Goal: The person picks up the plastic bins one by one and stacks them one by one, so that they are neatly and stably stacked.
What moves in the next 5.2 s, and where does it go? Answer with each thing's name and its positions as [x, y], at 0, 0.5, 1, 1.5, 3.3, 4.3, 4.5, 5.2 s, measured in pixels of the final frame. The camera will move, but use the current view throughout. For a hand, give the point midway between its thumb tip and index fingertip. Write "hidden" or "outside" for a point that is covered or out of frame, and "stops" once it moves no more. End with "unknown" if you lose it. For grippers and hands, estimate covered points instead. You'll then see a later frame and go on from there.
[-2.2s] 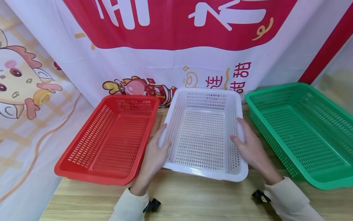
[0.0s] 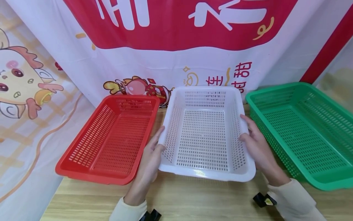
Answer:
white plastic basket: [204, 135] [202, 129] [186, 125] [183, 125] [129, 129] [131, 134] [131, 135] [134, 137]
left hand: [161, 134] [156, 134] [135, 130] [131, 128] [85, 128] [90, 130] [92, 131] [92, 135]
right hand: [238, 123] [240, 114] [226, 106] [224, 107] [159, 121] [161, 129] [161, 130] [161, 133]

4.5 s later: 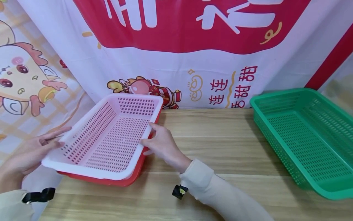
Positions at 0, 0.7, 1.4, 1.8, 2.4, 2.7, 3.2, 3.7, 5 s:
white plastic basket: [111, 136] [114, 139] [116, 139] [116, 139] [116, 139] [119, 139] [133, 138] [151, 137] [168, 135]
red plastic basket: [116, 141] [116, 141] [116, 141] [116, 141] [116, 142] [119, 141] [134, 140] [151, 139] [168, 138]
left hand: [69, 133] [69, 138] [70, 139] [71, 140] [74, 141] [78, 140] [91, 143] [109, 144] [127, 141]
right hand: [142, 131] [142, 134] [143, 135] [144, 135] [144, 133] [148, 131] [165, 129] [185, 128] [203, 127]

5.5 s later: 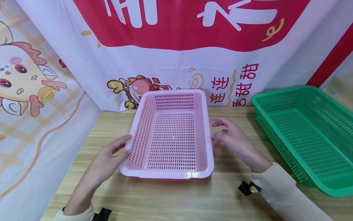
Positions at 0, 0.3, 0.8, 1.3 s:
left hand: [130, 143] [140, 145] [166, 146] [196, 149]
right hand: [208, 126] [216, 124] [238, 122] [272, 125]

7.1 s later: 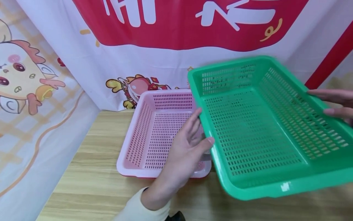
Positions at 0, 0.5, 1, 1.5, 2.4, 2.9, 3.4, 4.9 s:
green plastic basket: [266, 128] [227, 124] [188, 122] [169, 119] [167, 126] [168, 129] [167, 131] [168, 133]
left hand: [204, 121] [166, 116] [133, 111] [115, 107] [121, 117] [126, 122] [125, 124] [126, 128]
right hand: [308, 98] [273, 99] [234, 100] [213, 104] [205, 118] [204, 119] [202, 121] [201, 125]

